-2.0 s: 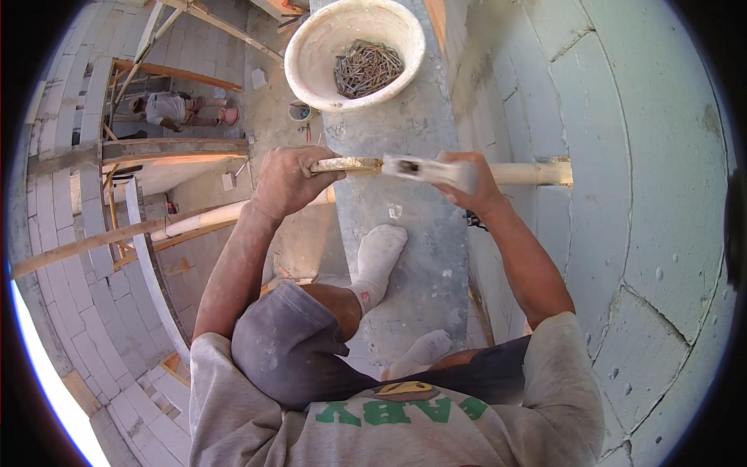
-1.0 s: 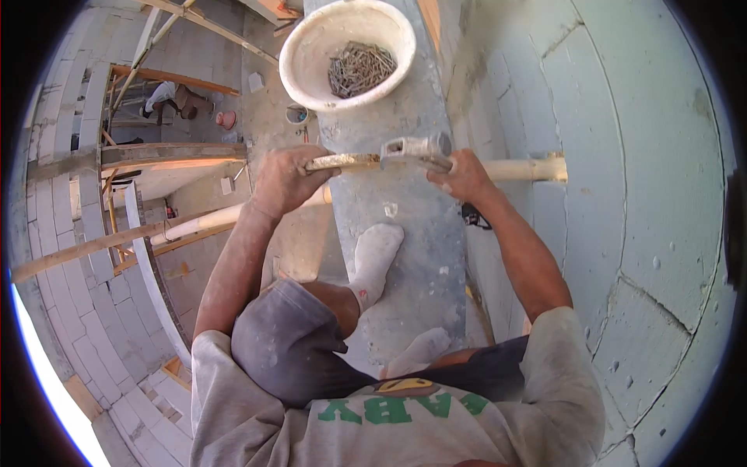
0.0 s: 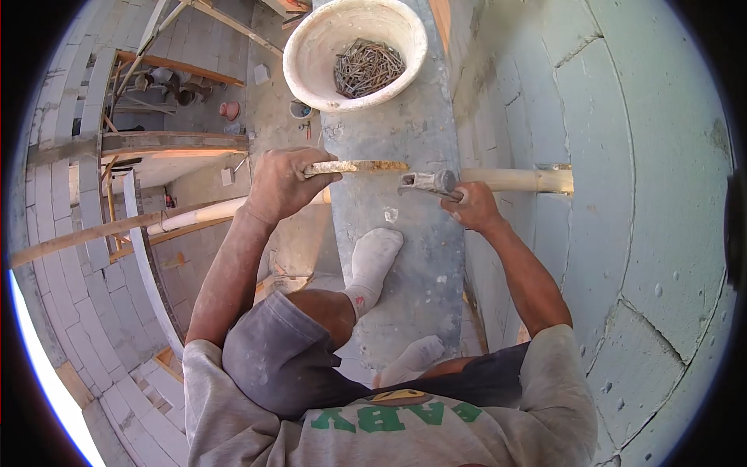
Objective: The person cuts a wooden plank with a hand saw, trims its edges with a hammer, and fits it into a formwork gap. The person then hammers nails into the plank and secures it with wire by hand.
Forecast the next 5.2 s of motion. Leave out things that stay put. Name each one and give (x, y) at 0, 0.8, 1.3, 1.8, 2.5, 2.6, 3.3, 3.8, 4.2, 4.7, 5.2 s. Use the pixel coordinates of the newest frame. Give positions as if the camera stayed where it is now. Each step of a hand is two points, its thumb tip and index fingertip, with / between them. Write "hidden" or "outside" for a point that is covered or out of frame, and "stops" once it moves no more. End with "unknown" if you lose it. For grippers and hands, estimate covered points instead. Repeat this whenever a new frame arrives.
claw hammer with wooden handle: (439, 188) (519, 150) (436, 154) (432, 168) (435, 171) (443, 160) (437, 167) (452, 169) (571, 192) (446, 158) (590, 191)
left hand: (334, 179)/(329, 169) (333, 177)/(332, 165) (334, 173)/(331, 161) (337, 174)/(335, 165) (336, 179)/(333, 167) (338, 177)/(335, 165) (340, 179)/(335, 167) (342, 172)/(339, 159) stops
right hand: (443, 205)/(448, 198) (446, 164)/(461, 144) (428, 188)/(439, 182) (441, 183)/(452, 177) (438, 175)/(444, 170) (445, 186)/(451, 185) (438, 208)/(443, 197) (453, 182)/(458, 177) (512, 162)/(502, 161) (442, 191)/(449, 194) (528, 160)/(524, 155)

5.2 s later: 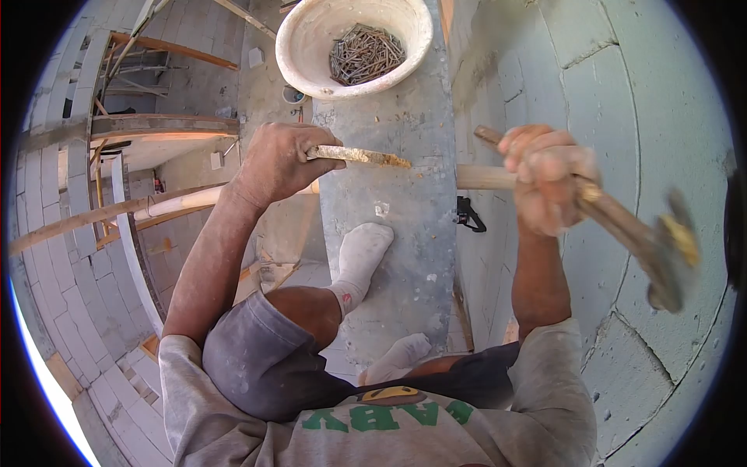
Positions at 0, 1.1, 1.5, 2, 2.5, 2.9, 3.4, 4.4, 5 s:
short wooden plank: (357, 155) (368, 157) (373, 168) (375, 166) (378, 162) (387, 162) (387, 160) (379, 171) (378, 173)
claw hammer with wooden handle: (607, 212) (625, 173) (485, 163) (454, 183) (449, 181) (633, 236) (541, 164) (501, 163) (557, 205)
left hand: (338, 166)/(334, 151) (345, 166)/(342, 153) (347, 174)/(346, 159) (354, 167)/(351, 154) (357, 168)/(353, 151) (359, 169)/(358, 152) (362, 164)/(359, 152) (358, 176)/(345, 164) (360, 180)/(344, 175)
right hand: (543, 171)/(539, 165) (558, 144)/(556, 146) (465, 187)/(467, 179) (445, 198)/(452, 186) (457, 201)/(460, 190) (565, 188)/(569, 186) (503, 179)/(508, 168) (478, 207)/(504, 196) (487, 219)/(504, 213)

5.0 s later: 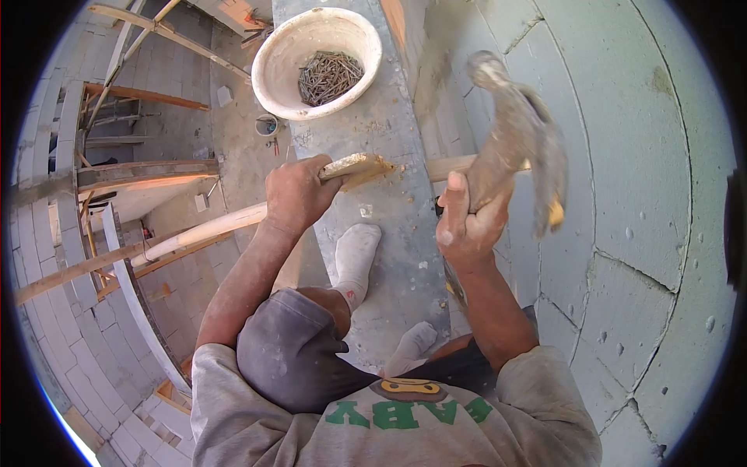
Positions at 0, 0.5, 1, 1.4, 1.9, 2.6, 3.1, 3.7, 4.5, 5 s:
short wooden plank: (356, 170) (357, 170) (357, 172) (357, 172) (357, 170) (355, 168) (416, 193) hidden hidden hidden
claw hammer with wooden handle: (500, 158) (486, 163) (460, 155) (427, 178) (428, 196) (428, 201) (515, 301) hidden hidden hidden
left hand: (342, 178)/(328, 177) (340, 179)/(326, 174) (339, 183)/(328, 175) (340, 179)/(327, 173) (340, 178)/(326, 171) (338, 171)/(324, 158) (350, 153)/(339, 112) unknown
right hand: (445, 181)/(459, 175) (438, 194)/(455, 182) (431, 193)/(444, 181) (418, 206)/(429, 194) (419, 215)/(430, 203) (422, 217)/(432, 206) (491, 311)/(486, 309) unknown

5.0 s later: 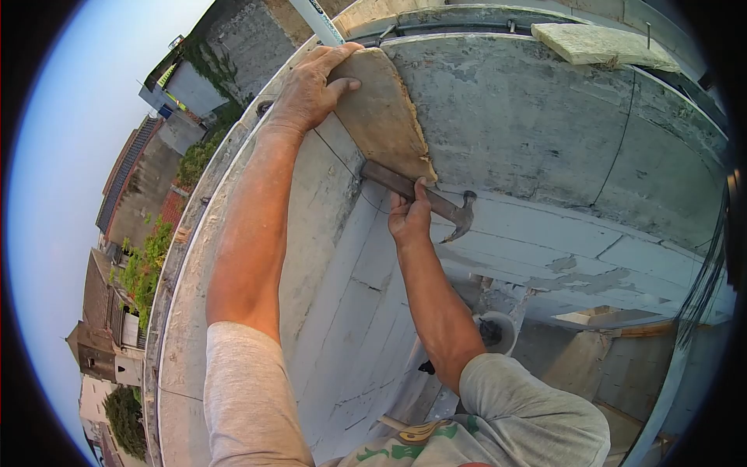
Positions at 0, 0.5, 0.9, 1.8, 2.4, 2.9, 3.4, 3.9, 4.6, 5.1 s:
short wooden plank: (385, 114) (392, 122) (399, 125) (399, 126) (398, 125) (398, 125) (393, 122) (397, 127) (388, 133) (384, 135)
claw hammer with wooden handle: (423, 195) (424, 196) (419, 193) (472, 226) (460, 215) (474, 222) (409, 216) (446, 208) (445, 214) (448, 251)
left hand: (353, 83)/(355, 46) (410, 102)/(364, 44) (420, 101)/(371, 49) (414, 96)/(366, 53) (412, 95)/(365, 50) (413, 98)/(370, 54) (413, 97)/(367, 47) (417, 105)/(365, 54) (395, 100)/(361, 65) (388, 92)/(346, 63)
right hand: (423, 178)/(416, 176) (422, 178)/(415, 176) (424, 178)/(416, 174) (440, 230)/(440, 233) (423, 214)/(423, 222) (441, 218)/(440, 226) (396, 233)/(401, 235) (425, 219)/(429, 228) (426, 224)/(429, 233) (431, 265)/(438, 272)

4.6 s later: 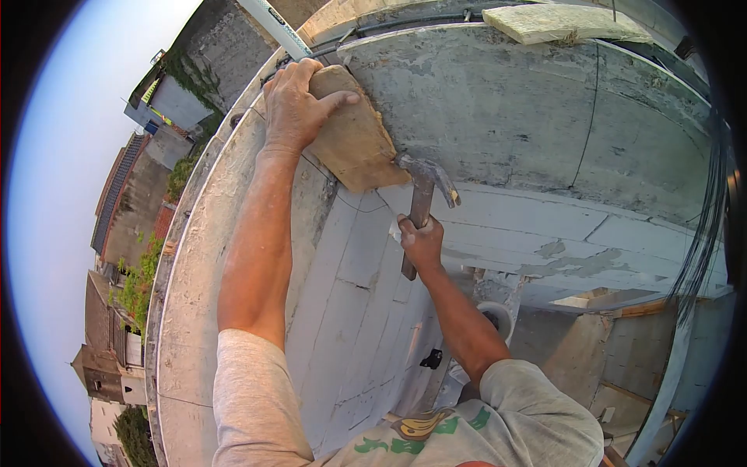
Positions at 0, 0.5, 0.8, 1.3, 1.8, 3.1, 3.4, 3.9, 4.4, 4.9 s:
short wooden plank: (354, 134) (348, 137) (353, 134) (347, 132) (346, 125) (359, 147) (342, 123) (353, 116) (331, 110) (340, 113)
claw hammer with wooden handle: (420, 208) (428, 245) (439, 265) (379, 242) (364, 240) (401, 225) (396, 233) (384, 200) (383, 187) (389, 181)
left hand: (356, 101)/(321, 71) (348, 95)/(306, 72) (356, 92)/(312, 64) (348, 80)/(308, 69) (325, 67)/(311, 73) (323, 94)/(325, 103) (302, 56)/(299, 69) (324, 43)/(319, 53) (335, 143)/(319, 132) (333, 155)/(348, 138)
right hand: (402, 219)/(407, 228) (413, 259)/(420, 266) (424, 279)/(431, 285) (388, 256)/(390, 239) (376, 241)/(374, 226) (412, 234)/(410, 218) (404, 249)/(404, 234) (390, 213)/(394, 200) (391, 205)/(392, 192) (400, 195)/(407, 189)

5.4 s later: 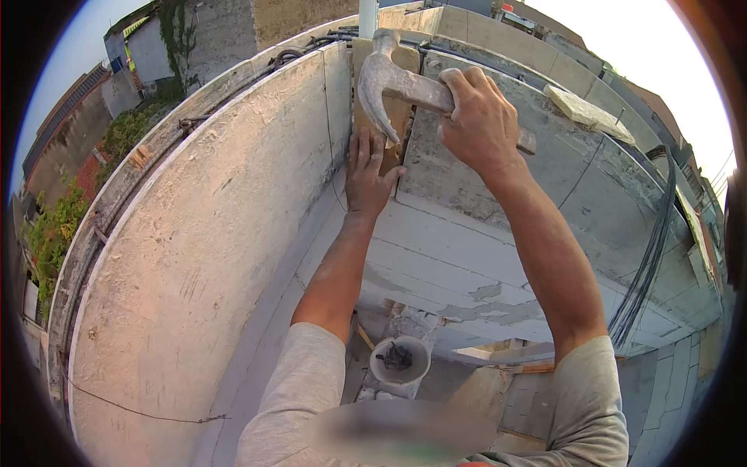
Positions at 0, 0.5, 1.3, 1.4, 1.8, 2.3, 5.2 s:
claw hammer with wooden handle: (426, 93) (399, 66) (403, 70) (402, 71) (404, 81) (399, 87) (390, 377)
right hand: (449, 111)/(448, 85) (417, 65)/(419, 56) (424, 69)/(414, 54) (425, 70)/(412, 51) (423, 69)/(415, 58) (419, 67)/(415, 61) unknown

